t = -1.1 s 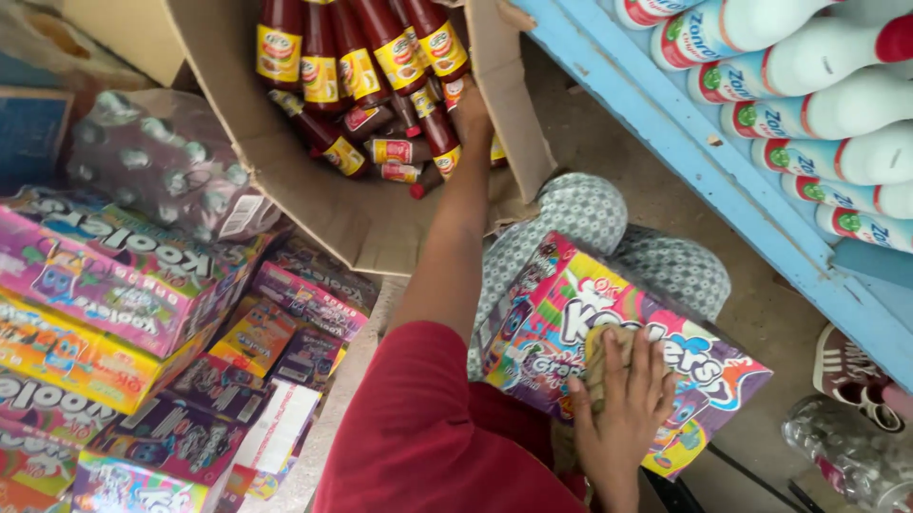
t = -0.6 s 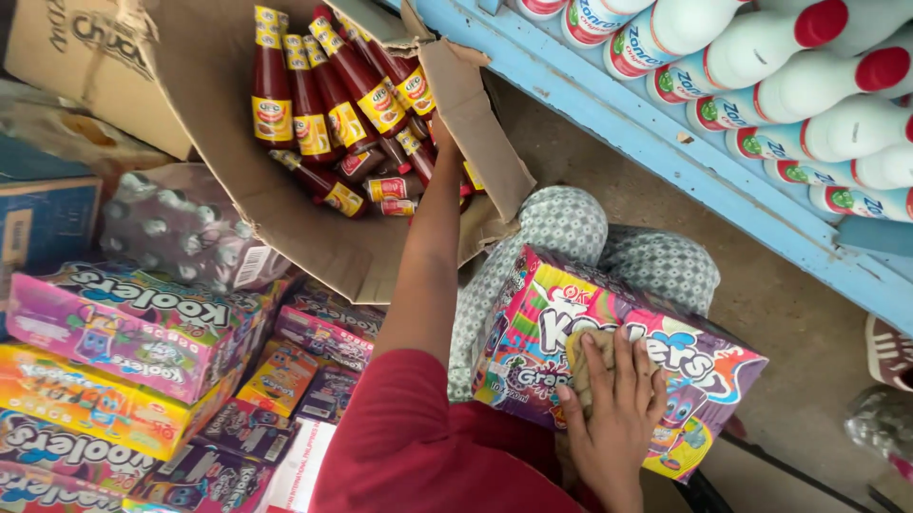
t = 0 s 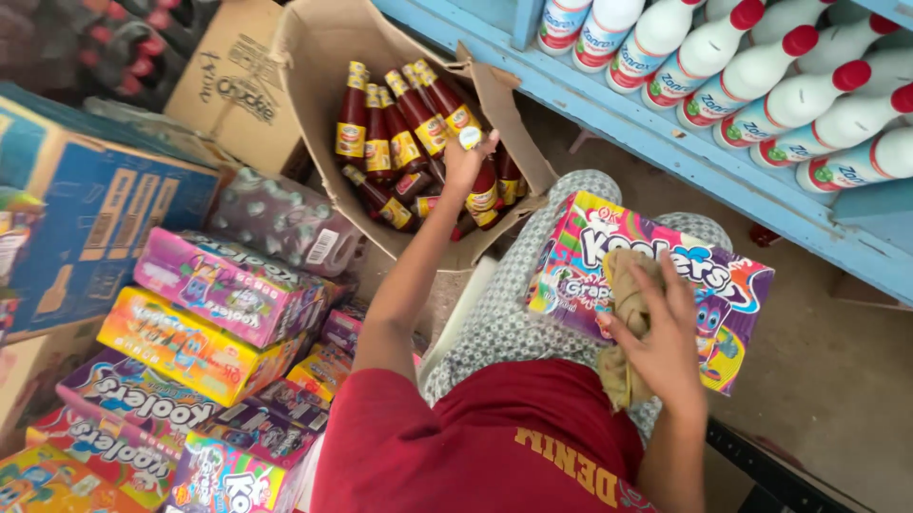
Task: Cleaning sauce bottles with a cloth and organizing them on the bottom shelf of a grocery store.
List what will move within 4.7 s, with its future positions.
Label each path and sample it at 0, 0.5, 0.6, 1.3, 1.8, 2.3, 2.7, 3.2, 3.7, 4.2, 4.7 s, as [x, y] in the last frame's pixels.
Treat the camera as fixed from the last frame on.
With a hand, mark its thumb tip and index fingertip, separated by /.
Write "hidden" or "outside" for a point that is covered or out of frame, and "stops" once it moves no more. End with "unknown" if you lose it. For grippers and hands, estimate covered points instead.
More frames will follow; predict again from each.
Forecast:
red sauce bottle with yellow label: [481, 185] [609, 282] [655, 317] [678, 307] [694, 301] [680, 268] [693, 284] [698, 286] [697, 283] [703, 272] [708, 278]
yellowish-tan cloth: [625, 316] [648, 348] [673, 366] [674, 339] [686, 359] [687, 321] [699, 320] [693, 321] [703, 314] [708, 306] [693, 317]
left hand: [494, 135]/[487, 147] [667, 245]/[643, 248] [724, 284]/[703, 283] [781, 242]/[812, 219] [812, 189]/[829, 193] [796, 136]/[814, 145] [841, 192]/[854, 203] [875, 216]/[889, 228] [866, 183]/[876, 198] [851, 157]/[867, 171] [845, 181]/[863, 194]
right hand: [606, 311]/[634, 262] [660, 338]/[661, 304] [713, 342]/[715, 310] [701, 324]/[722, 273] [718, 318]/[798, 265] [684, 306]/[742, 270] [711, 292]/[737, 242] [731, 265]/[754, 237] [679, 300]/[725, 279] [681, 292]/[745, 266] [707, 259]/[751, 235]

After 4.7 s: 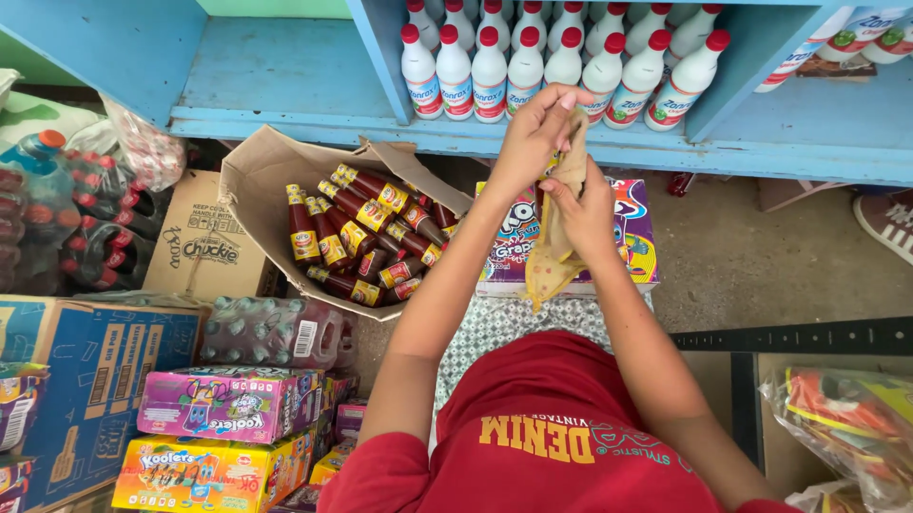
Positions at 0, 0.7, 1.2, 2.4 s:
red sauce bottle with yellow label: [548, 194] [570, 204] [564, 199] [560, 203]
left hand: [572, 94]/[591, 99] [612, 104]/[629, 103] [607, 108]/[633, 113] [601, 92]/[622, 103]
right hand: [539, 181]/[562, 157] [550, 188]/[570, 155] [535, 234]/[607, 158] [556, 194]/[597, 164]

